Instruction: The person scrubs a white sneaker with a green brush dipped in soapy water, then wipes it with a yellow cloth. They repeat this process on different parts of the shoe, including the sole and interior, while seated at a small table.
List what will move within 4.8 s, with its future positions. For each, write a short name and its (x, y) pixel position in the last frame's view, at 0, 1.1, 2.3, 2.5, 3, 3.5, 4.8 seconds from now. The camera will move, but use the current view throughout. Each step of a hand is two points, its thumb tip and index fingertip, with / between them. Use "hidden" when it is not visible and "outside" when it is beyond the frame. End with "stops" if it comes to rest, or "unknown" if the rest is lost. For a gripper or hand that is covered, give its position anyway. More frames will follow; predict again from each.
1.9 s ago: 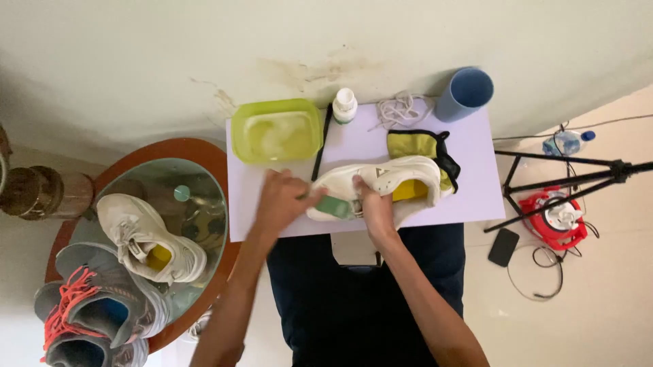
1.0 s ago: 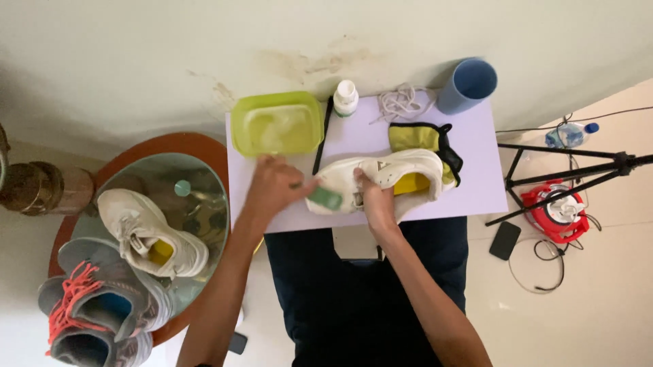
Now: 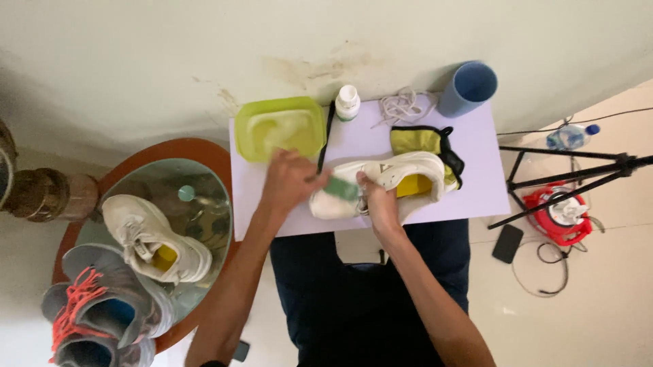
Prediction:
white sneaker without laces: (380, 183) (380, 181) (379, 183) (378, 183) (377, 182) (375, 178) (347, 178)
green scrub brush: (334, 186) (330, 176) (323, 177) (310, 181) (328, 185) (364, 195) (268, 141)
left hand: (332, 174)/(311, 182) (335, 161)/(312, 165) (316, 163)/(298, 181) (293, 171)/(288, 199) (318, 181)/(311, 199) (350, 187)/(342, 215) (291, 178)/(289, 182)
right hand: (356, 173)/(369, 163) (356, 172)/(367, 162) (367, 165)/(363, 170) (372, 167)/(360, 183) (400, 178)/(383, 161) (397, 178)/(379, 165) (400, 173)/(358, 156)

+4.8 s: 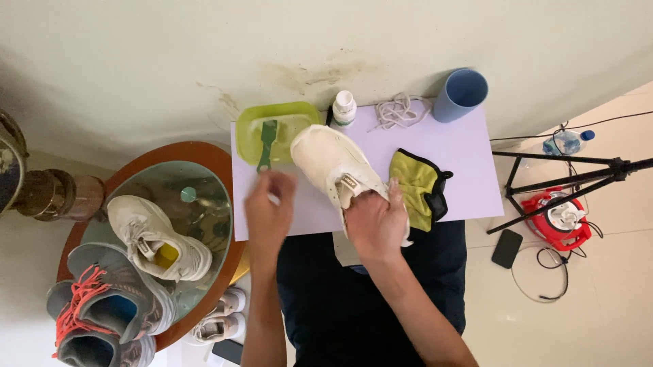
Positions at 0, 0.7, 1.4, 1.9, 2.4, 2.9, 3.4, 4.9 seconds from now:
white sneaker without laces: (345, 178) (343, 168) (355, 173) (363, 200) (361, 195) (361, 193) (362, 204) (360, 192)
yellow cloth with black trim: (418, 187) (418, 187) (405, 178) (363, 134) (378, 174) (407, 163) (365, 152) (418, 165)
left hand: (291, 178)/(289, 182) (333, 184)/(304, 152) (332, 175)/(318, 143) (353, 183)/(355, 168) (345, 169)/(346, 163) (355, 173)/(351, 164) (373, 175)/(361, 189) (346, 166)/(347, 155)
right hand: (395, 174)/(356, 157) (380, 186)/(357, 166) (397, 200)/(397, 169) (371, 157)/(350, 125) (385, 185)/(374, 160) (414, 165)/(413, 143) (366, 143)/(357, 148) (397, 173)/(395, 143)

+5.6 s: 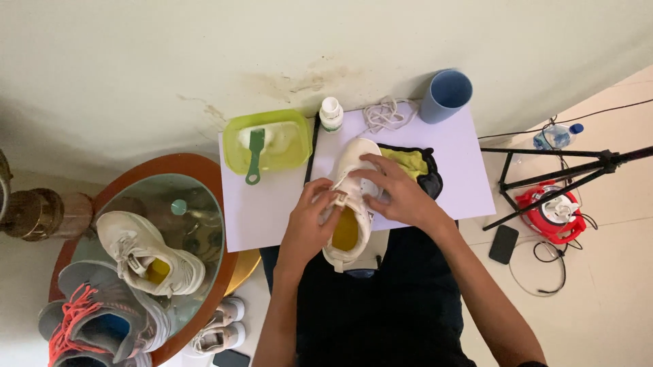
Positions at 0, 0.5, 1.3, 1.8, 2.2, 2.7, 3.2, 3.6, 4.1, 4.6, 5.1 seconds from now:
white sneaker without laces: (350, 204) (353, 201) (336, 203) (350, 200) (343, 207) (340, 203) (341, 199) (343, 204) stops
green scrub brush: (255, 154) (255, 154) (255, 154) (254, 147) (255, 148) (263, 145) (250, 162) (331, 202) (342, 206) (343, 206) (334, 192)
left hand: (340, 206)/(343, 195) (341, 215)/(348, 207) (285, 194)/(288, 174) (259, 154)/(240, 150) (252, 160)/(249, 152) (257, 155)/(258, 141) (244, 171)/(238, 162) (325, 187)/(310, 201) (325, 187)/(324, 199) (338, 186)/(323, 201) (319, 178)/(310, 198)
right hand: (365, 196)/(351, 172) (371, 206)/(351, 188) (335, 199)/(330, 194) (351, 174)/(347, 182) (342, 179)/(339, 187) (339, 173)/(335, 180) (343, 165)/(338, 172) (342, 167)/(337, 178) stops

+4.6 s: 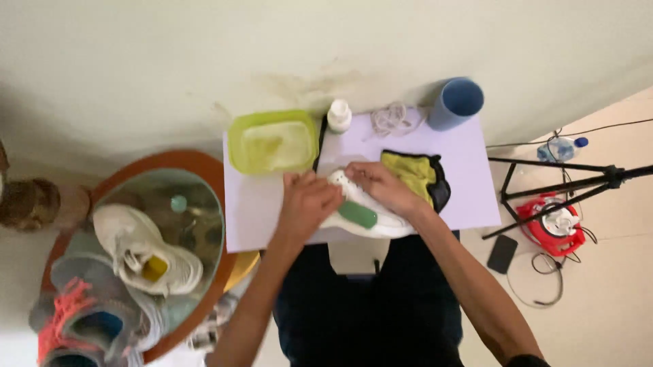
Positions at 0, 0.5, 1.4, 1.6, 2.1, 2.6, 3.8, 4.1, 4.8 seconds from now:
green scrub brush: (349, 210) (341, 196) (343, 210) (326, 189) (330, 205) (336, 207) (334, 215) (339, 218) (329, 206)
left hand: (344, 190)/(328, 204) (325, 181)/(316, 201) (336, 194)/(326, 204) (311, 176)/(306, 179) (321, 188)/(312, 197) (320, 197)/(307, 215) (332, 204)/(310, 209) (335, 203)/(312, 212) (327, 195)/(302, 201)

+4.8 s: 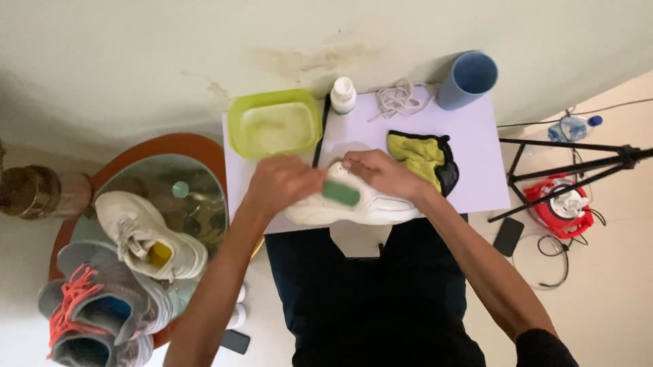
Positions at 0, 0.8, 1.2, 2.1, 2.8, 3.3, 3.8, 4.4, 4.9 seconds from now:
white sneaker without laces: (357, 200) (357, 202) (355, 194) (359, 197) (356, 196) (355, 197) (354, 204) (356, 201) (372, 207)
green scrub brush: (333, 190) (351, 196) (331, 173) (336, 197) (329, 178) (337, 192) (341, 193) (323, 178) (375, 198)
left hand: (330, 178)/(305, 185) (347, 187)/(329, 187) (329, 164)/(310, 174) (331, 187)/(317, 188) (325, 166)/(308, 174) (331, 174)/(321, 181) (333, 169)/(322, 181) (314, 165)/(302, 173) (361, 176)/(349, 190)
right hand: (352, 161)/(341, 172) (349, 166)/(337, 176) (350, 158)/(342, 171) (349, 159)/(340, 169) (351, 157)/(345, 171) (347, 162)/(347, 177) (351, 167)/(348, 183) (353, 158)/(348, 177) (370, 146)/(352, 178)

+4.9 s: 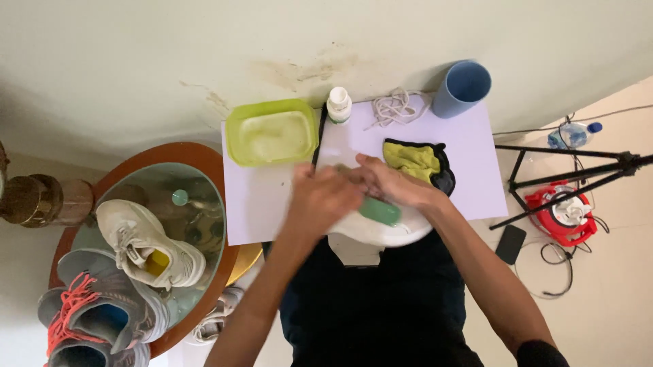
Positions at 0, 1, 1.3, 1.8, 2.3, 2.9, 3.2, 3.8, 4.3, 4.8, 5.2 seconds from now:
white sneaker without laces: (369, 216) (369, 215) (371, 221) (375, 213) (369, 207) (371, 199) (369, 200) (370, 203) stops
green scrub brush: (371, 207) (334, 187) (355, 202) (316, 182) (307, 185) (332, 205) (318, 198) (251, 143) stops
yellow cloth with black trim: (419, 164) (419, 164) (419, 164) (419, 164) (419, 164) (419, 164) (419, 164) (419, 164) (409, 162) stops
left hand: (357, 185)/(345, 198) (315, 167)/(303, 188) (337, 179)/(326, 194) (292, 167)/(287, 188) (288, 184)/(290, 191) (330, 215)/(322, 220) (318, 212)/(309, 215) (246, 164)/(242, 148) (262, 156)/(236, 140) (276, 160)/(255, 150) (323, 218)/(339, 207)
right hand: (367, 155)/(350, 186) (372, 149)/(345, 179) (362, 154)/(352, 181) (375, 151)/(355, 180) (356, 199)/(352, 193) (356, 205)/(349, 201) (357, 206)/(345, 199) (382, 200)/(385, 205) (396, 173)/(400, 148) (411, 167)/(398, 142) (398, 178)/(398, 141)

